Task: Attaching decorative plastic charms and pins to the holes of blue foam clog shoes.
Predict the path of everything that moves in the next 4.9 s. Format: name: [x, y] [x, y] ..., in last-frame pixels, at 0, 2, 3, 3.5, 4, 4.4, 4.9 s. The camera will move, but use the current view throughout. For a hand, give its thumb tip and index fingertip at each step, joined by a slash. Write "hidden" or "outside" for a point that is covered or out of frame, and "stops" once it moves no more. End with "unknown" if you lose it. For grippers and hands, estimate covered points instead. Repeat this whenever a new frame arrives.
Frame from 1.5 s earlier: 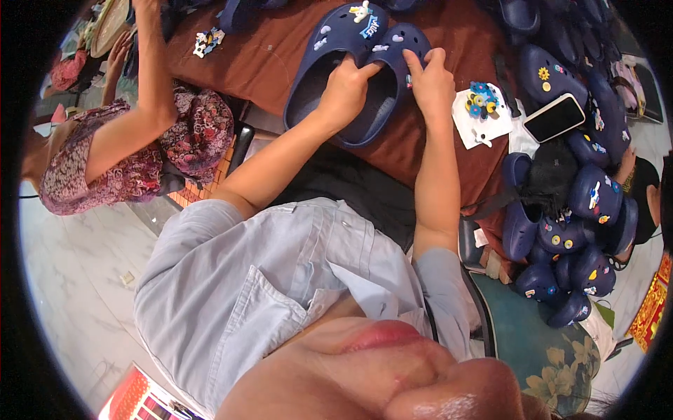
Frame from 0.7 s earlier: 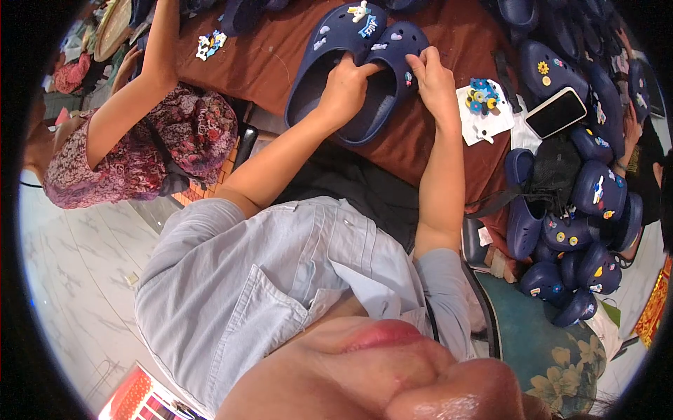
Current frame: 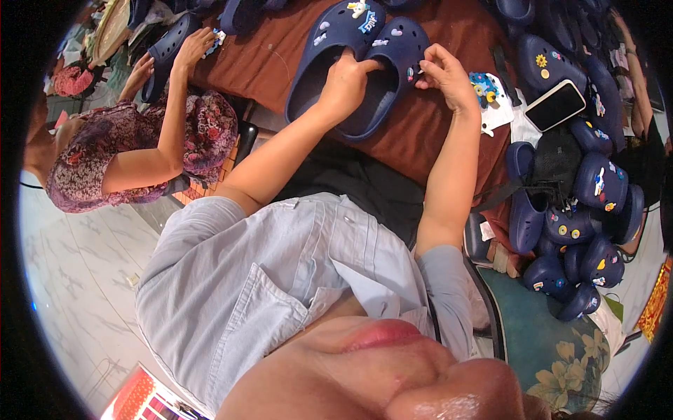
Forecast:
lilac word charm: [380, 42] [380, 42] [380, 42] [380, 42] [380, 42] [383, 43] [430, 47]
left hand: [363, 73]/[382, 65] [369, 74]/[383, 67] [371, 77]/[386, 69] [370, 76]/[385, 67] [371, 74]/[386, 67] [380, 76]/[393, 70] [380, 80]/[394, 71]
right hand: [421, 63]/[427, 66] [415, 36]/[414, 25] [386, 31]/[409, 30] [425, 31]/[433, 34] [451, 57]/[461, 53] [393, 43]/[391, 39] [442, 48]/[444, 45]

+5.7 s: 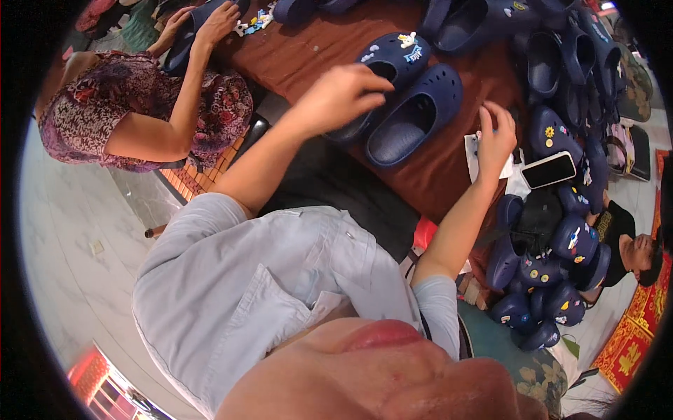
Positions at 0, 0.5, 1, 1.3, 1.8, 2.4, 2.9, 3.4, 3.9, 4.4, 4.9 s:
blue lettering charm: [413, 54] [413, 54] [413, 54] [413, 54] [419, 63] [424, 66] [501, 107] [516, 154] [516, 129] [417, 24] [400, 36]
white bunny charm: [407, 40] [398, 41] [413, 43] [452, 45] hidden hidden hidden hidden hidden hidden hidden
small lilac charm: [374, 47] [377, 45] [378, 43] [360, 36] [348, 52] hidden hidden hidden hidden hidden hidden
lilac word charm: [367, 57] [367, 57] [367, 57] [367, 57] [367, 57] [368, 55] [431, 85] hidden hidden hidden hidden
left hand: [381, 99]/[391, 85] [389, 50]/[361, 44] [380, 47]/[366, 46] [357, 31]/[360, 39] [352, 43]/[359, 45] [371, 47]/[361, 47] [432, 65]/[430, 69] [501, 147]/[500, 145] [494, 102]/[496, 93] [409, 24]/[405, 27] [396, 32]/[389, 33]
right hand: [482, 109]/[485, 103] [399, 45]/[397, 33] [396, 44]/[409, 35] [432, 39]/[433, 34] [424, 69]/[415, 54] [421, 69]/[422, 58] [485, 97]/[490, 96] [507, 139]/[507, 141] [513, 116]/[515, 114] [450, 64]/[458, 56] [450, 75]/[452, 71]

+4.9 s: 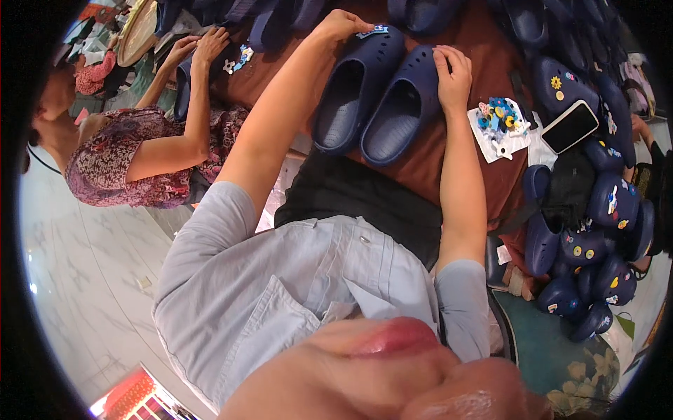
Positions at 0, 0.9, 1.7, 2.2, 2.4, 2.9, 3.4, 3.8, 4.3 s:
white bunny charm: hidden hidden hidden hidden [520, 116] [475, 78] [424, 45] [433, 59] [434, 60]
left hand: [371, 30]/[366, 32] [363, 32]/[360, 29] [465, 48]/[463, 41] [494, 110]/[503, 103] [513, 124]/[520, 111] [520, 111]/[525, 100] [426, 36]/[419, 38] [433, 51]/[428, 47] [434, 56]/[428, 48]

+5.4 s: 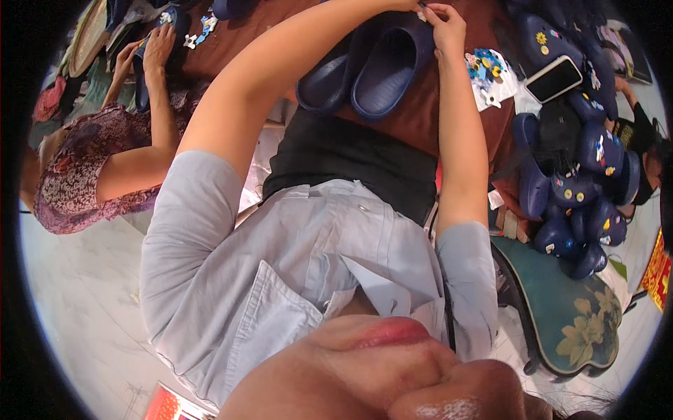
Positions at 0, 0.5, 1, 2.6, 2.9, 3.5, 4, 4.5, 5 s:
left hand: [424, 20]/[417, 0] [351, 31]/[349, 8] [375, 53]/[381, 24] [367, 54]/[369, 26] [365, 55]/[367, 27] [365, 54]/[368, 26] [367, 55]/[369, 28] stops
right hand: [428, 13]/[429, 10] [488, 95]/[498, 87] [491, 104]/[498, 99] [438, 58]/[432, 40] [438, 76]/[429, 45] [437, 68]/[425, 45] [440, 71]/[426, 47] [437, 67]/[429, 47] [440, 69]/[431, 43]

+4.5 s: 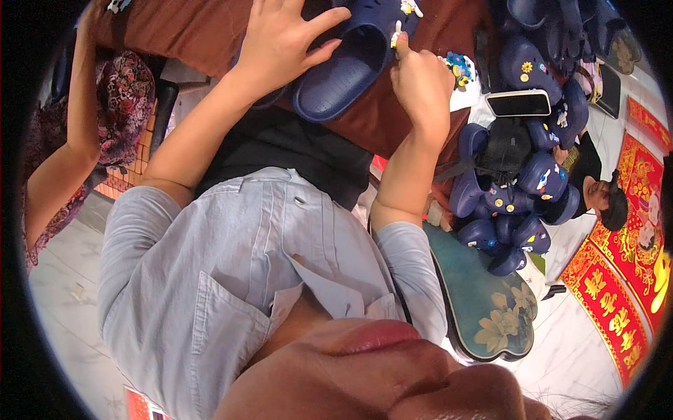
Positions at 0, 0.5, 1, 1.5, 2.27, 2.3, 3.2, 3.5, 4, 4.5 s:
right hand: [404, 62]/[403, 38] [407, 64]/[407, 35] [403, 64]/[394, 43] [434, 71]/[436, 53] [443, 90]/[446, 86] [443, 87]/[447, 84] [394, 2]/outside [399, 6]/outside [407, 20]/[385, 4] [479, 33]/[478, 18]

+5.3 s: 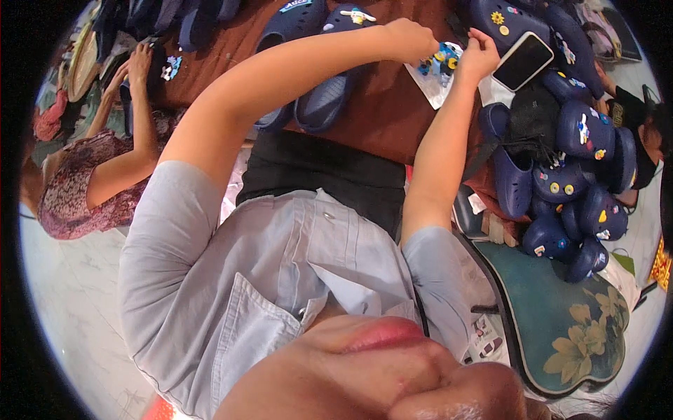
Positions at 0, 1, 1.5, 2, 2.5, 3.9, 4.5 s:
small blue charm: hidden hidden hidden hidden hidden [436, 49] [422, 10]
left hand: [415, 63]/[426, 54] [301, 7]/[298, 2] [314, 13]/[307, 8] [305, 18]/[307, 13] [288, 22]/[308, 18] [428, 46]/[434, 42] [415, 10]/[418, 2]
right hand: [473, 39]/[472, 31] [368, 36]/[366, 27] [328, 66]/[332, 38] [328, 65]/[334, 37] [330, 64]/[335, 38] [315, 74]/[319, 39] [334, 60]/[338, 33]

